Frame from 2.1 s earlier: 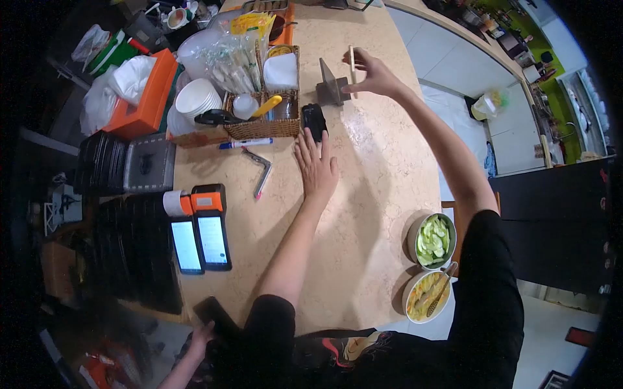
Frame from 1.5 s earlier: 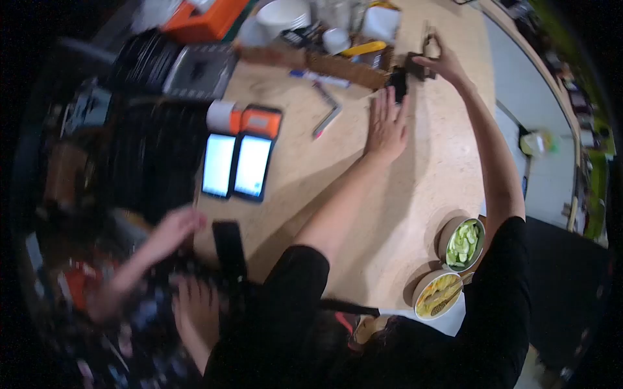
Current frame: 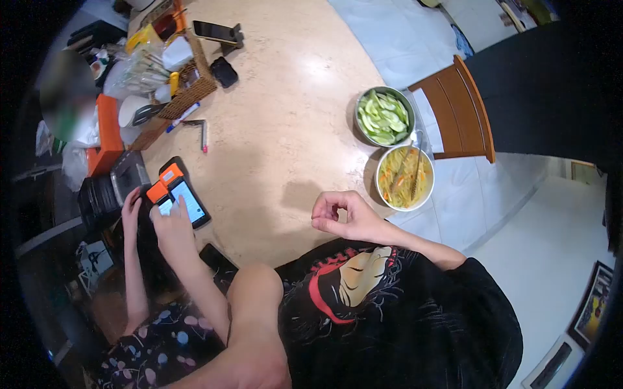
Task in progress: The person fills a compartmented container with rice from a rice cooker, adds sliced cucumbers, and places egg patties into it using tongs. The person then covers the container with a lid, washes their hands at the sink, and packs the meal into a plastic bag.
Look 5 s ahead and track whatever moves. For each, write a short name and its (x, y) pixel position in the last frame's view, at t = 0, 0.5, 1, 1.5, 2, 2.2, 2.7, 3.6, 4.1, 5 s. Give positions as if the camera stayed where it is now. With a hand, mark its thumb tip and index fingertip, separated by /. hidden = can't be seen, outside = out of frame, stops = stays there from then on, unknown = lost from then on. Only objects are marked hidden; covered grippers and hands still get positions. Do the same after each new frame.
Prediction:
black compartment meal tray: hidden hidden hidden hidden (555, 139) (555, 139) (555, 139) outside hidden outside
left hand: outside (511, 365)/(505, 363) (534, 346)/(529, 344) (503, 205)/(501, 198) (530, 143)/(527, 140) (529, 116)/(527, 116) (508, 62)/(474, 65) outside unknown
right hand: (316, 226)/(320, 225) (429, 224)/(429, 222) (466, 225)/(467, 224) (531, 203)/(527, 203) (548, 150)/(542, 149) (549, 120)/(544, 120) (512, 42)/(511, 43) outside unknown

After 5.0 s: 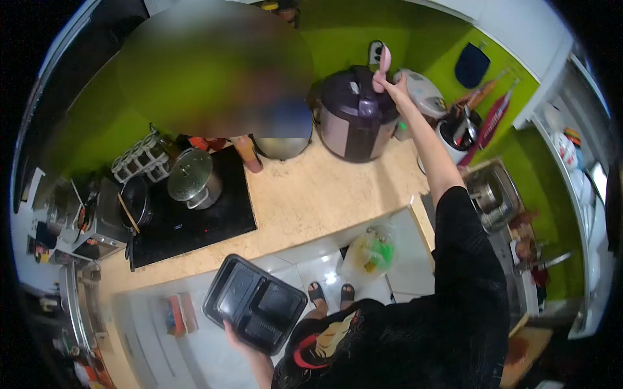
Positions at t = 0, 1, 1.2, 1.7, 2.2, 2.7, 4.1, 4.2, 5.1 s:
black compartment meal tray: (255, 304) (291, 169) (292, 173) (293, 166) (294, 167) (316, 170) (368, 154) (366, 153) (352, 72)
pink rice paddle: (383, 66) (362, 64) (358, 63) (367, 40) (384, 39) (385, 55) (363, 104) (363, 100) (362, 55)
purple rice cooker lid: (358, 94) (349, 84) (349, 81) (351, 66) (356, 41) (351, 55) (358, 47) stops
left hand: (223, 322)/(234, 306) (263, 167)/(277, 174) (267, 163)/(280, 171) (271, 155)/(280, 162) (271, 154)/(281, 163) (298, 160)/(303, 164) (354, 158)/(354, 139) (352, 154)/(354, 141) (334, 73)/(354, 84)
right hand: (374, 79)/(401, 73) (367, 89)/(373, 90) (366, 91)/(371, 91) (373, 60)/(376, 65) (379, 49)/(387, 51) (384, 55)/(382, 56) (368, 113)/(371, 114) (368, 112)/(373, 113) (378, 66)/(380, 68)

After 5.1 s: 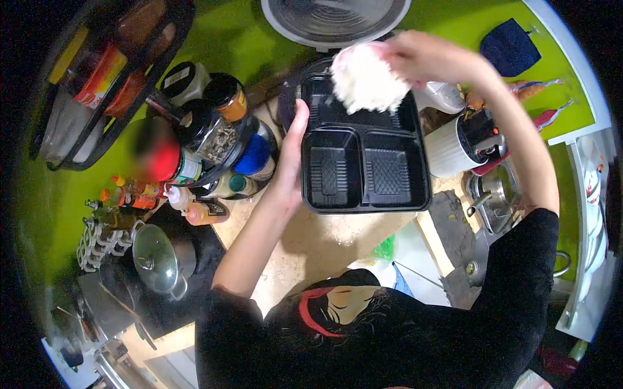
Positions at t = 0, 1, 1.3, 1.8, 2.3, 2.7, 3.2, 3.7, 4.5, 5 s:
black compartment meal tray: (362, 146) (315, 227) (305, 240) (300, 239) (317, 182) (374, 134) (371, 134) (382, 137) (338, 151) (342, 170)
pink rice paddle: (372, 66) (361, 85) (370, 115) (360, 127) (375, 65) (366, 78) (408, 63) (391, 85) (389, 74) (372, 111)
left hand: (303, 100)/(345, 112) (249, 220)/(282, 202) (232, 237)/(267, 213) (227, 227)/(263, 202) (257, 141)/(288, 135) (316, 78)/(359, 83) (304, 86)/(353, 89) (335, 72)/(368, 86) (283, 98)/(322, 100) (273, 132)/(315, 124)
right hand: (390, 65)/(391, 67) (366, 86)/(376, 82) (371, 117)/(377, 113) (361, 131)/(353, 130) (377, 66)/(377, 69) (391, 79)/(392, 75) (431, 63)/(424, 43) (401, 82)/(402, 90) (401, 72)/(401, 79) (397, 134)/(387, 107)

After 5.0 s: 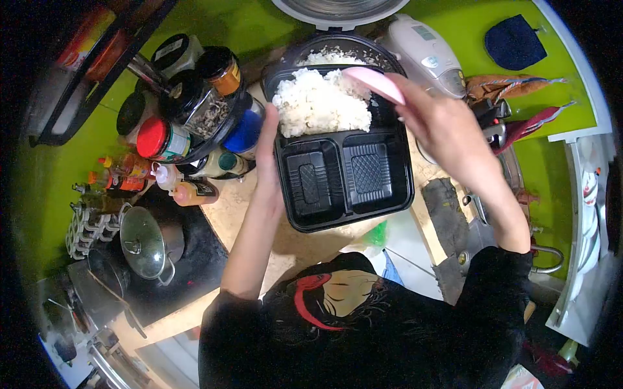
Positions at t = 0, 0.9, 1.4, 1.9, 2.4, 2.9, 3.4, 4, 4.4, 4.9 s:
black compartment meal tray: (341, 146) (356, 145) (369, 143) (351, 160) (356, 159) (346, 164) (293, 221) (275, 236) stops
pink rice paddle: (376, 85) (405, 66) (400, 50) (406, 76) (357, 103) (389, 57) (386, 57) (441, 35) (478, 25) (469, 69)
purple rice cooker lid: (339, 10) (339, 10) (339, 10) (339, 10) (339, 10) (339, 10) (339, 10) outside (403, 6) (409, 80)
left hand: (268, 103)/(313, 97) (289, 88)/(333, 88) (301, 82)/(341, 87) (257, 105)/(318, 96) (260, 107)/(328, 98) (255, 119)/(316, 106) (207, 216)/(240, 178) (188, 242)/(218, 205) (184, 252)/(220, 206) unknown
right hand: (402, 110)/(392, 82) (441, 91)/(421, 56) (443, 79)/(419, 62) (440, 95)/(419, 83) (404, 106)/(387, 89) (434, 80)/(412, 59) (397, 87)/(408, 64) outside (459, 27)/(454, 23) (442, 67)/(429, 67)

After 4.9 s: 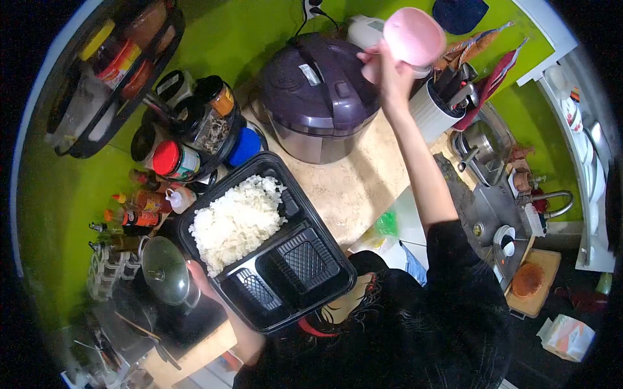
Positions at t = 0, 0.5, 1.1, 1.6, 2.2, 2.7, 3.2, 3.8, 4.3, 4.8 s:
black compartment meal tray: (268, 241) (270, 240) (337, 223) (349, 278) outside outside outside outside outside outside
pink rice paddle: (409, 41) (367, 33) (416, 22) hidden hidden hidden hidden hidden hidden hidden
right hand: (382, 48)/(372, 52) (351, 46)/(356, 45) (398, 45)/(398, 34) (368, 325)/(362, 331) outside outside outside outside outside outside

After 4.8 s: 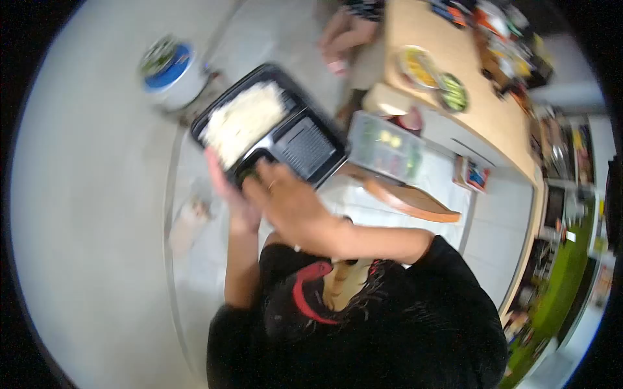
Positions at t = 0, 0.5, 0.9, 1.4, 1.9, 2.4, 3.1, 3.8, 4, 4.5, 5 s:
black compartment meal tray: (271, 136) (488, 183) (475, 179) (467, 164) (459, 155) (456, 157) (457, 163) (467, 177) (471, 186) (495, 180) (512, 163)
small plastic bag of green soup: (255, 171) (486, 213) (471, 204) (471, 191) (464, 179) (459, 179) (462, 187) (466, 203) (466, 212) (488, 192) (511, 176)
cucumber slices: hidden hidden hidden hidden (428, 90) (461, 133) (449, 135) (471, 151) (479, 161) (502, 171) (514, 154)
cucumber slices: hidden hidden hidden hidden hidden hidden (431, 101) (478, 147) (487, 156) (510, 169) (515, 150)
left hand: (208, 153)/(229, 129) (471, 184)/(474, 170) (464, 177)/(465, 162) (453, 175)/(445, 160) (451, 175)/(441, 156) (444, 172)/(437, 153) (448, 185)/(439, 166) (455, 190)/(450, 170) (462, 191)/(456, 175) (495, 161)/(488, 160) (505, 148)/(498, 134)
right hand: (274, 213)/(259, 182) (483, 232)/(489, 212) (505, 145)/(504, 140) (428, 77)/(426, 71) (427, 88)/(423, 82) (465, 129)/(459, 120) (437, 100)/(433, 101) (480, 152)/(479, 144) (491, 166)/(489, 158) (511, 175)/(509, 171) (521, 189)/(519, 175)

